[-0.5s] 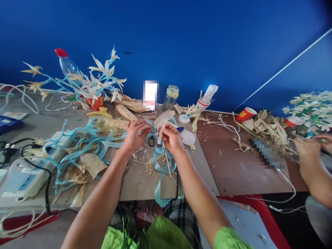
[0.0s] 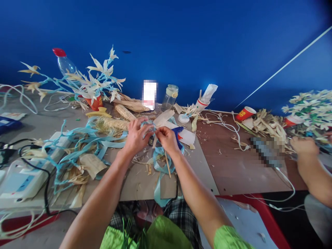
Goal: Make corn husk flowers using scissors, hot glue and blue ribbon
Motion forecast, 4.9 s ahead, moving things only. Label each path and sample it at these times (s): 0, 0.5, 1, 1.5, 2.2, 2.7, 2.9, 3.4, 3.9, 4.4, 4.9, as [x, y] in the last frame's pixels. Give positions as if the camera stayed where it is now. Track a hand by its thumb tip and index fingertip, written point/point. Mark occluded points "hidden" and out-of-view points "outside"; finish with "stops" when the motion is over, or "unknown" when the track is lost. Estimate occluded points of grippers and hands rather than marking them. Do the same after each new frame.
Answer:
small pale corn husk flower piece: [155, 137] [159, 132] [149, 122] [160, 132] [160, 131] [159, 131] [159, 132] [159, 131] [160, 133] [157, 130] [157, 129]
left hand: [151, 131]/[152, 127] [152, 127]/[154, 127] [150, 127]/[150, 127] [161, 136]/[158, 134] [161, 137]/[160, 135] [161, 137]/[161, 136] [161, 138]/[161, 136] [160, 137]/[158, 137] [161, 140]/[159, 140] [159, 137]/[156, 137] [159, 136]/[156, 136]
right hand: [156, 131]/[157, 133] [171, 125]/[171, 126] [160, 130]/[160, 130] [173, 124]/[172, 125] [172, 124]/[171, 126] [172, 124]/[172, 126] [173, 124]/[173, 125] [172, 124]/[172, 126] [173, 122]/[173, 126] [183, 121]/[176, 124] [167, 124]/[167, 129]

